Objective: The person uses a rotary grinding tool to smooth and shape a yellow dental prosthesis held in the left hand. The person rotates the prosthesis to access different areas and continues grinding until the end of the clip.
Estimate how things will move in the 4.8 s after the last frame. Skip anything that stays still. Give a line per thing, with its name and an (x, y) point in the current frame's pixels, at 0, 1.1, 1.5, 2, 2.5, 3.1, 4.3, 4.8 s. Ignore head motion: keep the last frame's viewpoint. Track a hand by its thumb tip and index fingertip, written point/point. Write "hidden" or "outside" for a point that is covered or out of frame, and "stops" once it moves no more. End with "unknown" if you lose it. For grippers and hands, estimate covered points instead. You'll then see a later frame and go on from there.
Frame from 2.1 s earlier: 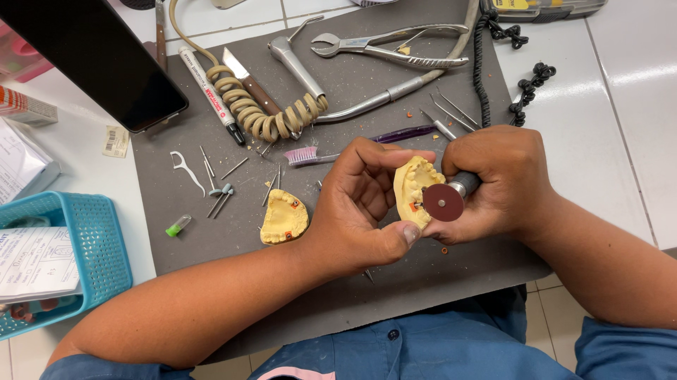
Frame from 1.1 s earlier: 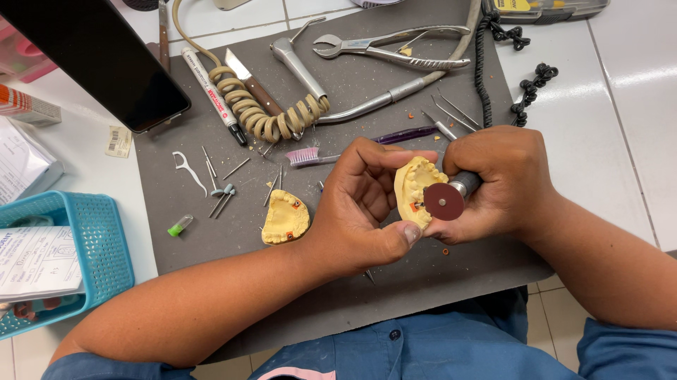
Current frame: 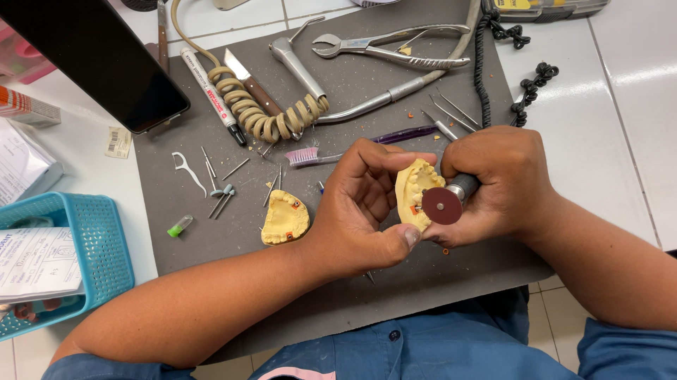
yellow horseshoe-shaped lower dental model: (414, 192) (403, 178) (391, 172) (386, 175) (382, 187) stops
rotary grinding handpiece with red disc: (461, 189) (457, 174) (469, 165) (475, 163) (457, 178) (451, 179) stops
left hand: (410, 229)/(400, 173) (404, 214)/(385, 157) (412, 206)/(365, 154) (417, 201)/(358, 157) (415, 208)/(352, 175) (409, 211)/(354, 178) (409, 222)/(359, 167) (407, 223)/(359, 170)
right hand: (416, 227)/(465, 185) (411, 213)/(462, 171) (420, 199)/(467, 165) (431, 192)/(473, 167) (414, 224)/(464, 177) (413, 229)/(461, 180) (416, 232)/(461, 180) (414, 235)/(458, 180)

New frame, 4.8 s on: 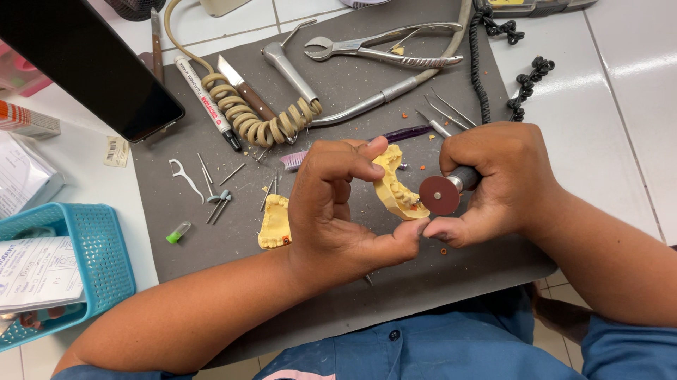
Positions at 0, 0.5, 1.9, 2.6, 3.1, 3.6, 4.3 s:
yellow horseshoe-shaped lower dental model: (395, 189) (395, 194) (413, 196) stops
left hand: (418, 224)/(370, 173) (417, 234)/(372, 179) (414, 238)/(400, 176) stops

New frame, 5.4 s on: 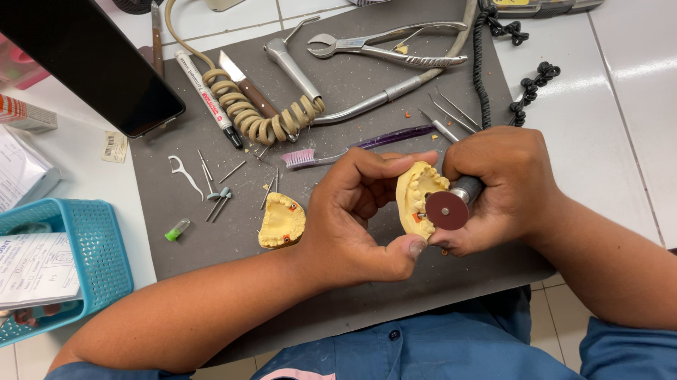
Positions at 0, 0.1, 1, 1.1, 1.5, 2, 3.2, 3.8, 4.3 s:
yellow horseshoe-shaped lower dental model: (416, 197) (416, 196) (398, 187) (397, 187) (405, 187) (406, 180) (410, 186) (406, 191) (405, 191)
rotary grinding handpiece with red disc: (465, 192) (466, 191) (484, 157) (484, 157) (478, 161) (478, 161) (472, 166) (467, 171) (466, 171)
left hand: (416, 245)/(401, 179) (420, 243)/(399, 177) (428, 222)/(368, 174) (429, 222)/(367, 174) (433, 214)/(376, 175) (432, 206)/(382, 164) (435, 204)/(392, 171) (430, 209)/(389, 175) (428, 208)/(387, 174)
right hand: (424, 241)/(467, 187) (426, 235)/(471, 185) (441, 191)/(477, 164) (441, 190)/(476, 163) (445, 212)/(476, 161) (443, 212)/(477, 162) (440, 212)/(475, 165) (436, 216)/(472, 171) (436, 216)/(469, 169)

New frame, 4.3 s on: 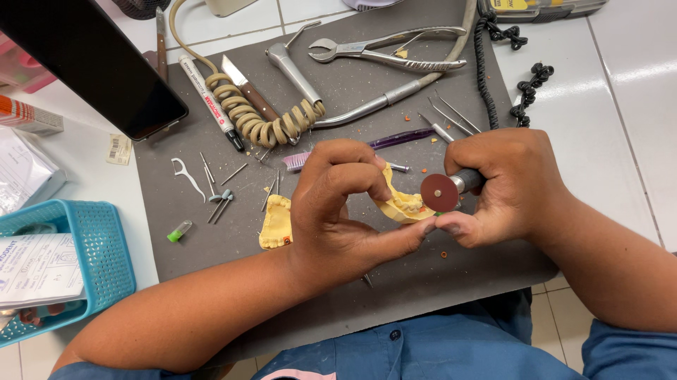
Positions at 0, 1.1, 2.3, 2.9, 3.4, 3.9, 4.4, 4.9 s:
yellow horseshoe-shaped lower dental model: (401, 205) (402, 142) (410, 200) (410, 200) (410, 200) (440, 152) (418, 161) (415, 172)
yellow upper dental model with palate: (276, 223) (276, 223) (288, 211) (320, 206) (264, 261) stops
rotary grinding handpiece with red disc: (463, 182) (480, 110) (474, 57) (472, 49) (466, 57) (485, 70) (474, 158) (485, 178)
left hand: (425, 221)/(382, 190) (427, 173)/(387, 128) (287, 229)/(294, 178) (317, 215)/(310, 170) (382, 224)/(405, 189) (421, 176)/(414, 146) (393, 179)/(401, 153) (393, 190)/(403, 164)
right hand: (433, 228)/(467, 179) (446, 126)/(455, 108) (460, 75)/(467, 75) (451, 65)/(463, 69) (444, 73)/(457, 70) (456, 83)/(473, 75) (419, 169)/(430, 132) (427, 189)/(437, 149)

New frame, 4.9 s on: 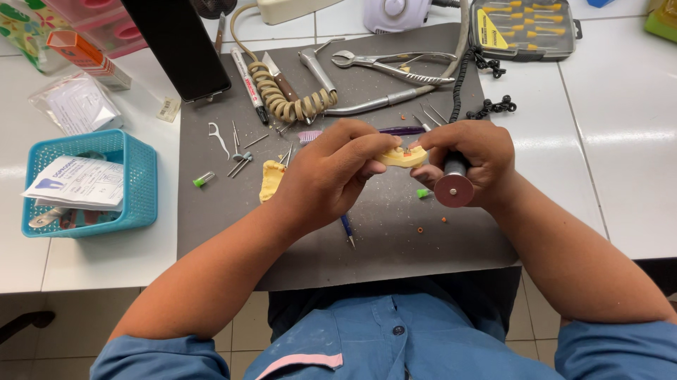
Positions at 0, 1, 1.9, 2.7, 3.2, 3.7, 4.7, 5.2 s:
yellow horseshoe-shaped lower dental model: (402, 156) (397, 151) (531, 96) (543, 133) (530, 148) (413, 148) (424, 105) (531, 97)
rotary grinding handpiece with red disc: (455, 171) (459, 165) (471, 120) hidden hidden (465, 115) (488, 88) (504, 67)
left hand: (384, 166)/(392, 143) (381, 173)/(378, 141) (502, 125)/(506, 59) (521, 183)/(535, 99) (506, 187)/(514, 115) (402, 177)/(401, 121) (416, 143)/(409, 82) (502, 137)/(523, 88)
right hand: (411, 176)/(422, 146) (420, 167)/(419, 139) (433, 113)/(431, 95) (438, 118)/(441, 99) (435, 128)/(438, 113) (433, 115)/(437, 117) (454, 86)/(457, 88) (455, 93)/(462, 87)

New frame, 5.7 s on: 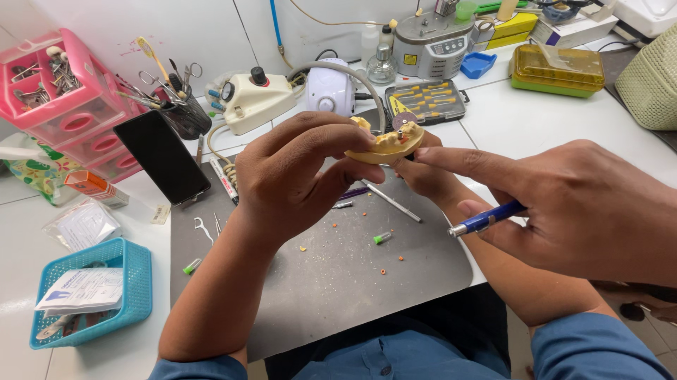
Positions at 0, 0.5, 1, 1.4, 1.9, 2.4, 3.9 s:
yellow horseshoe-shaped lower dental model: (385, 145) (380, 143) (385, 156) (391, 165) (391, 171) (397, 187) (316, 202)
rotary grinding handpiece with red disc: (405, 125) (401, 126) (400, 136) (399, 142) (403, 143) (403, 144) (364, 186)
left hand: (378, 165)/(364, 132) (377, 164)/(363, 131) (380, 178)/(369, 145) (388, 186)/(375, 156) (382, 198)/(367, 158) (389, 221)/(371, 173) (315, 218)/(304, 182)
right hand: (463, 222)/(428, 148) (463, 225)/(420, 139) (456, 223)/(419, 153) (465, 236)/(427, 153) (375, 159)/(380, 151) (377, 158)/(382, 149) (331, 216)/(336, 196)

